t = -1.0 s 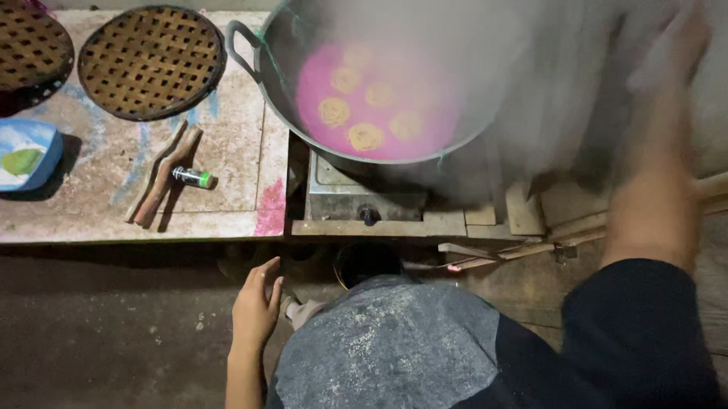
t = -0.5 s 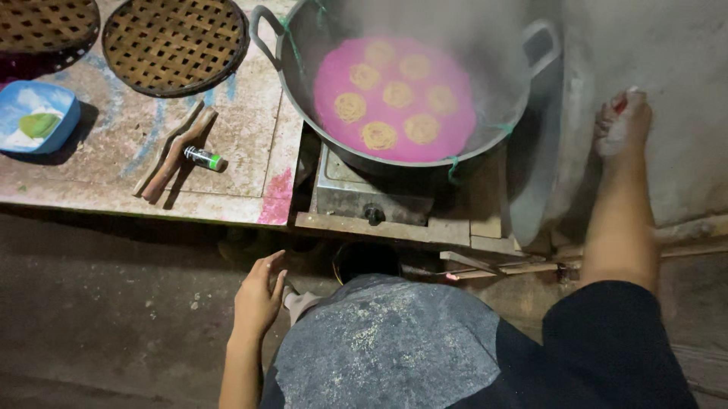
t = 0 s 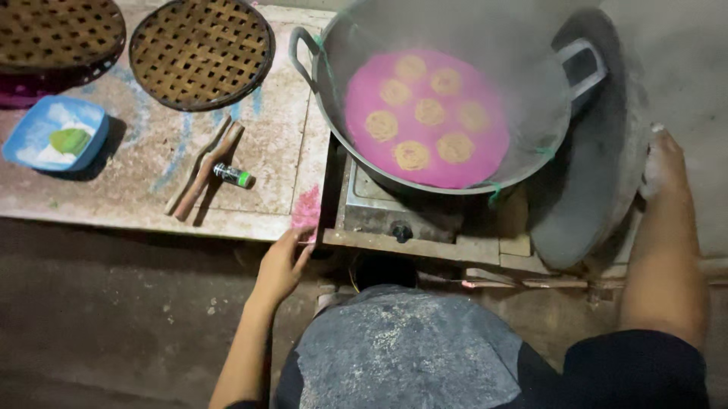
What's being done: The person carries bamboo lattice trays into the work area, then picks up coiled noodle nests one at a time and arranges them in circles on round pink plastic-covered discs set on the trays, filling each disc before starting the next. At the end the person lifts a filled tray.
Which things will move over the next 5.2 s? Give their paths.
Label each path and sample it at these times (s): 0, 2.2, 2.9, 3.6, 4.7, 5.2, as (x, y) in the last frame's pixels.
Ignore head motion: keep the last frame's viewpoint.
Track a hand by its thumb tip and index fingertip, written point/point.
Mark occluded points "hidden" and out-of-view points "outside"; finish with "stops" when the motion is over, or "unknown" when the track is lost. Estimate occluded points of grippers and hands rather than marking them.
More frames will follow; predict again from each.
pink plastic disc with eight noodle nests: (427, 117) outside outside outside outside outside
left hand: (310, 249)/(309, 228) outside outside outside outside outside
right hand: (659, 119)/(645, 121) outside outside outside outside outside

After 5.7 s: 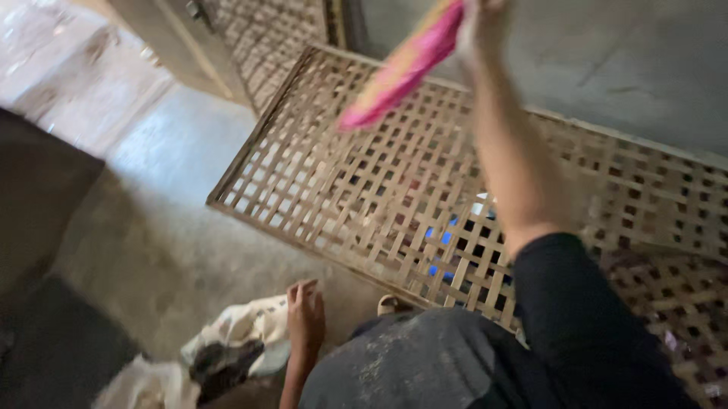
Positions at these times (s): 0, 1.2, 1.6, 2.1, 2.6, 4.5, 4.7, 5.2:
round bamboo steamer tray with green strings: (677, 318) (671, 338) outside outside outside outside outside outside
pink plastic disc with eight noodle nests: (404, 66) (345, 108) stops
pink plastic disc: outside outside outside outside outside (511, 229) (510, 229) (499, 224)
stack of pink plastic discs with noodle nests: hidden outside outside outside outside (517, 238) (512, 237) (501, 232)
coiled noodle nest: hidden hidden hidden hidden hidden (510, 230) (513, 232) (493, 239)
coiled noodle nest: hidden hidden hidden hidden hidden (498, 263) (502, 262) (472, 266)
coiled noodle nest: hidden hidden hidden hidden hidden (460, 261) (463, 263) (434, 254)
coiled noodle nest: hidden hidden hidden hidden hidden (433, 235) (436, 235) (419, 222)
coiled noodle nest: hidden hidden hidden hidden hidden (431, 202) (432, 202) (426, 187)
left hand: (319, 295)/(314, 281) (550, 308)/(527, 282) (567, 353)/(577, 328) (592, 408)/(629, 393) (568, 407)/(609, 398) (432, 243)/(428, 226) (436, 247)/(435, 224) (407, 225)/(405, 212)

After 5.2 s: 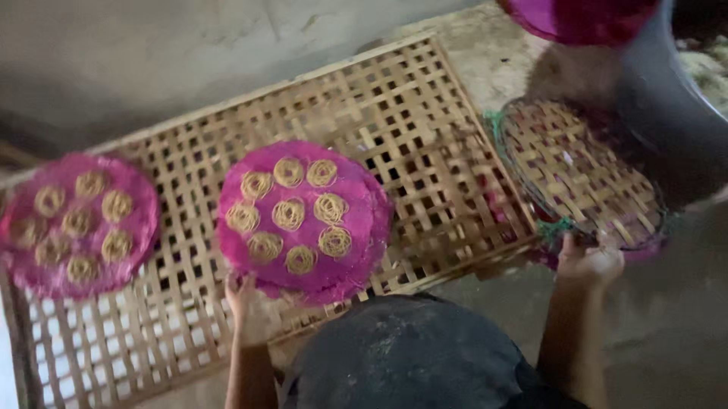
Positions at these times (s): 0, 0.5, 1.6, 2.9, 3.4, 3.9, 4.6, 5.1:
round bamboo steamer tray with green strings: (580, 173) (496, 59) hidden hidden hidden hidden hidden hidden
stack of pink plastic discs with noodle nests: (306, 224) (324, 217) stops
rectangular bamboo lattice tray: (262, 222) (262, 222) (262, 222) (262, 222) (262, 222) (262, 222) (302, 206) (297, 197)
coiled noodle nest: (334, 241) (349, 237) stops
coiled noodle nest: (300, 259) (314, 250) stops
left hand: (252, 265)/(242, 255) (209, 348)/(183, 399) outside outside outside outside (55, 303)/(62, 283) (76, 273)/(82, 258)
right hand: (607, 232)/(597, 217) (503, 99)/(516, 103) (92, 229)/(91, 214) outside outside (154, 404)/(196, 408) (114, 398)/(162, 385) (94, 378)/(130, 353)

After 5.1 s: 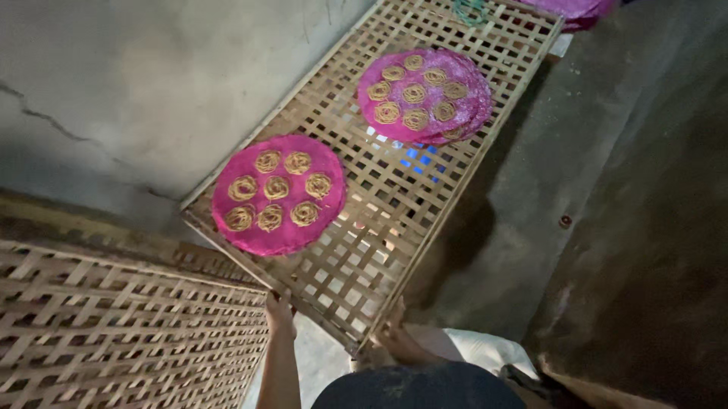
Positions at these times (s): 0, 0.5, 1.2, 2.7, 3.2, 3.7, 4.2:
coiled noodle nest: (413, 61) (413, 61) (413, 61) (413, 61) (413, 61) (413, 61) (416, 6)
coiled noodle nest: (392, 73) (392, 73) (392, 73) (392, 73) (392, 73) (375, 94) (379, 88)
left hand: (289, 281)/(281, 273) (329, 247)/(292, 255) (433, 119)/(411, 112) (452, 101)/(434, 90) (414, 112)/(396, 107) (387, 101)/(371, 101) (378, 103)/(363, 104)
right hand: (373, 331)/(375, 306) (635, 226)/(631, 217) (583, 166)/(572, 167) outside (460, 5)/outside outside (401, 17)/(397, 16)

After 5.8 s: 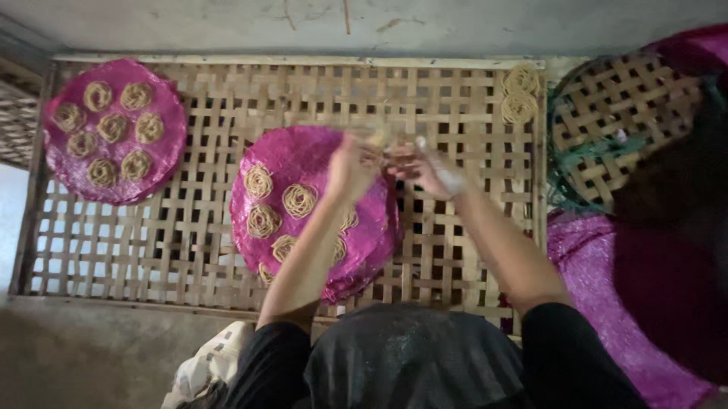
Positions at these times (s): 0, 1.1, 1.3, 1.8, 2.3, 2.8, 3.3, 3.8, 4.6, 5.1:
coiled noodle nest: (378, 142) (508, 141) stops
coiled noodle nest: (346, 217) (408, 229) (424, 239) (420, 242) (508, 164) (503, 172) stops
coiled noodle nest: (299, 200) (299, 200) (299, 200) (299, 198) (301, 210) (392, 228) (504, 187) (508, 196) stops
coiled noodle nest: (334, 249) (334, 249) (334, 249) (334, 249) (334, 249) (334, 249) (321, 250) (395, 265) (504, 225) (504, 225)
coiled noodle nest: (286, 249) (286, 249) (286, 249) (286, 249) (286, 249) (286, 249) (286, 249) (286, 249) (327, 258) (497, 239)
left hand: (369, 144)/(369, 144) (396, 232)/(389, 215) (323, 198)/(303, 178) (294, 189)/(282, 181) (303, 205)/(301, 201) (393, 232)/(387, 220) (319, 249)/(304, 226) (380, 275)/(380, 258) (338, 262)/(334, 256) (267, 234)/(242, 217)
right hand: (425, 137)/(414, 139) (423, 207)/(406, 212) (460, 182)/(457, 177) (426, 238)/(428, 227) (513, 145)/(518, 136) (449, 197)/(432, 206) (512, 177)/(517, 164) (412, 247)/(399, 254) (448, 235)/(449, 229) (501, 235)/(510, 231)

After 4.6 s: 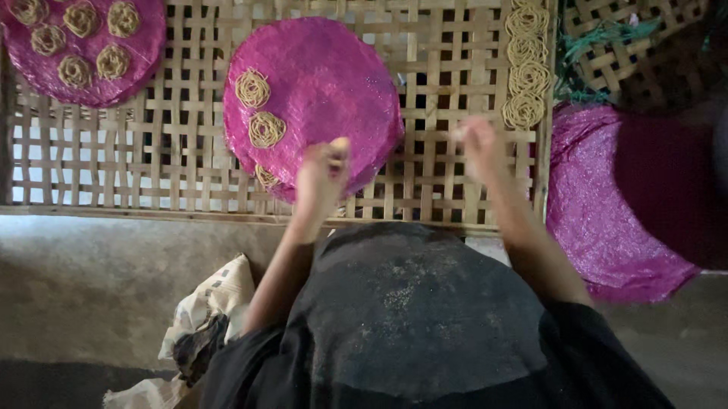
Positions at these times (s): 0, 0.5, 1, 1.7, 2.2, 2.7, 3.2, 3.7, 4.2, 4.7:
pink plastic disc: (312, 107) (312, 107) (312, 107) (312, 107) (348, 118) (389, 133) (401, 142) (432, 132) (632, 208) (641, 207)
coiled noodle nest: (338, 152) (510, 139) (525, 137) stops
coiled noodle nest: (266, 130) (268, 131) (279, 134) (498, 171) (519, 168) stops
coiled noodle nest: (253, 89) (253, 89) (253, 89) (253, 89) (321, 113) (397, 151) (493, 205) (523, 201) stops
left hand: (347, 164)/(343, 159) (269, 145)/(242, 127) (271, 136)/(264, 131) (274, 139)/(241, 114) (310, 135)/(297, 120) (373, 163)/(375, 150) (370, 160)/(373, 143) (434, 195)/(433, 174) (387, 139)/(390, 126) (311, 77)/(299, 56)
right hand: (460, 138)/(460, 133) (511, 144)/(519, 140) (467, 149)/(479, 135) (504, 176)/(506, 164) (430, 162)/(434, 138) (442, 178)/(432, 169) (496, 211)/(501, 204) (475, 198)/(483, 182) (663, 259)/(691, 250) (687, 226)/(724, 227)

